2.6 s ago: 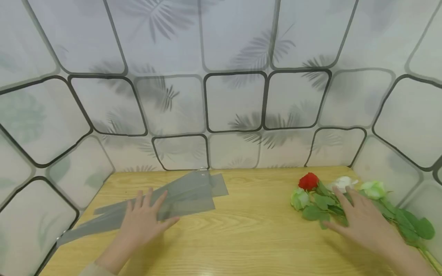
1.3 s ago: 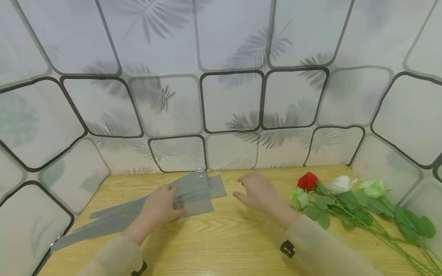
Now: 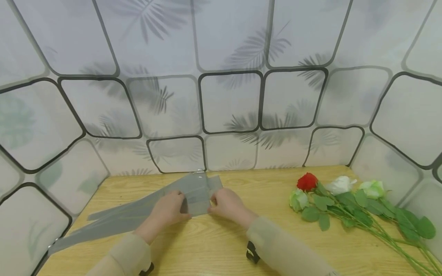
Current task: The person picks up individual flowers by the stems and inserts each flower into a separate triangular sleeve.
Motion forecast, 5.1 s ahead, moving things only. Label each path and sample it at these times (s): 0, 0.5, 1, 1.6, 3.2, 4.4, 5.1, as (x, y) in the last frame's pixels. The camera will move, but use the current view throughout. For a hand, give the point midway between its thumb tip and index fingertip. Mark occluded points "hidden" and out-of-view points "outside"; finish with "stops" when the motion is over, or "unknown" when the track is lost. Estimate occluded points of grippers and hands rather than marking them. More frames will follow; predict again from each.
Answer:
gray translucent triangular flower sleeve: (189, 207) (190, 208) (152, 219) (154, 217) (190, 226) (197, 239) (201, 240)
left hand: (187, 209) (187, 213) (187, 216) (197, 216) (215, 233) (239, 219) (239, 227)
right hand: (214, 208) (212, 209) (207, 206) (209, 198) (238, 217) (243, 228) (244, 232)

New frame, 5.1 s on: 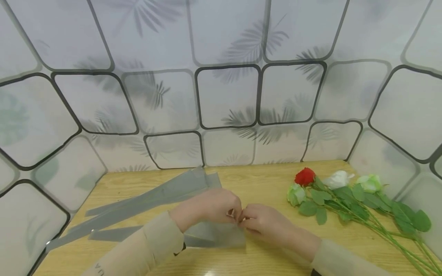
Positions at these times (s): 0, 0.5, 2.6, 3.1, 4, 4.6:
gray translucent triangular flower sleeve: (193, 235) (193, 238) (195, 244) stops
left hand: (236, 222) (234, 225) (234, 220) (234, 219) (234, 219) (229, 215)

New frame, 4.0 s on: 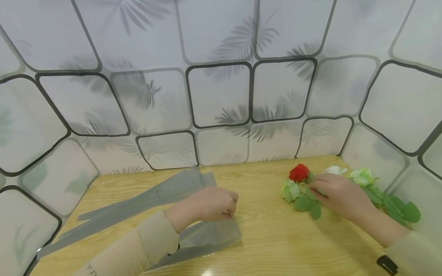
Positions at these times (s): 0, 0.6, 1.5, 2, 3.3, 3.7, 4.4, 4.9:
red rose with leafy stem: (318, 188) (318, 188) (318, 188) (333, 196) (343, 184) (337, 168) (317, 143) (306, 146)
left hand: (229, 218) (224, 214) (222, 213) (222, 214) (221, 211) stops
right hand: (308, 191) (344, 202) (350, 210) (358, 213) (351, 198) (336, 180) (310, 156) unknown

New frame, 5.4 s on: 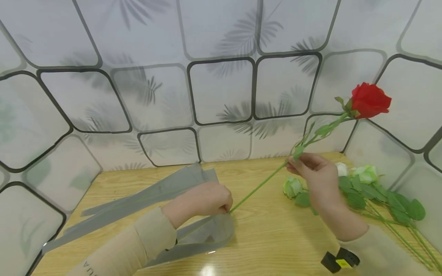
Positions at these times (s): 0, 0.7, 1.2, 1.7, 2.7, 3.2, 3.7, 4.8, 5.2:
red rose with leafy stem: (302, 148) (302, 148) (295, 154) (287, 163) (273, 179) (259, 192) (261, 189) (262, 183) (255, 185)
left hand: (222, 206) (222, 205) (222, 208) (223, 199) (232, 201) (239, 195) (237, 197) (236, 194) (235, 190)
right hand: (288, 158) (287, 158) (280, 163) (273, 171) (261, 186) (247, 200) (256, 194) (270, 178) (262, 183)

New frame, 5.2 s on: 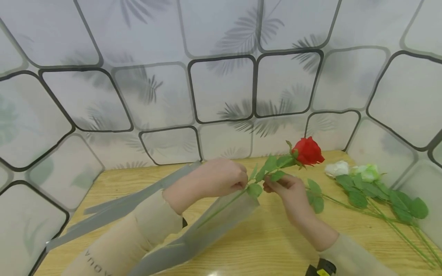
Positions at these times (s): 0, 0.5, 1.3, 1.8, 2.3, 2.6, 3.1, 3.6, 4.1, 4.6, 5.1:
red rose with leafy stem: (257, 182) (247, 191) (236, 193) (232, 198) (217, 206) (219, 204) (218, 204) (213, 205) (208, 205) stops
gray translucent triangular flower sleeve: (195, 237) (194, 232) (193, 216) (195, 216) (195, 216) (193, 217) (196, 217) (197, 217) stops
left hand: (237, 187) (240, 185) (237, 184) (240, 184) (242, 187) (239, 183) (240, 183) (239, 185) (241, 185) (243, 182) (245, 181)
right hand: (264, 180) (255, 195) (270, 178) (266, 180) (251, 187) (265, 178) (272, 184) (265, 182) (254, 186) (251, 186) (247, 189)

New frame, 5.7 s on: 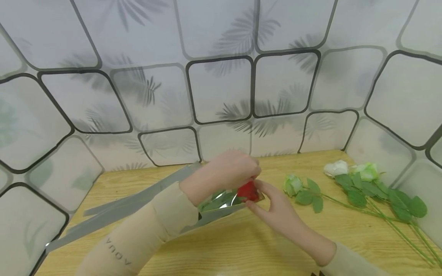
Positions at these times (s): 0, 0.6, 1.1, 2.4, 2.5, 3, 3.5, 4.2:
red rose with leafy stem: (207, 206) (209, 206) (211, 209) (209, 195) (210, 193) (220, 181) (227, 169) (229, 164)
gray translucent triangular flower sleeve: (202, 217) (203, 218) (198, 222) (205, 200) (205, 198) (213, 185) (220, 172) (223, 167)
left hand: (248, 180) (250, 178) (233, 183) (210, 206) (211, 203) (218, 190) (225, 177) (224, 172)
right hand: (247, 191) (249, 187) (254, 184) (265, 175) (266, 174) (266, 173) (268, 169) (267, 166)

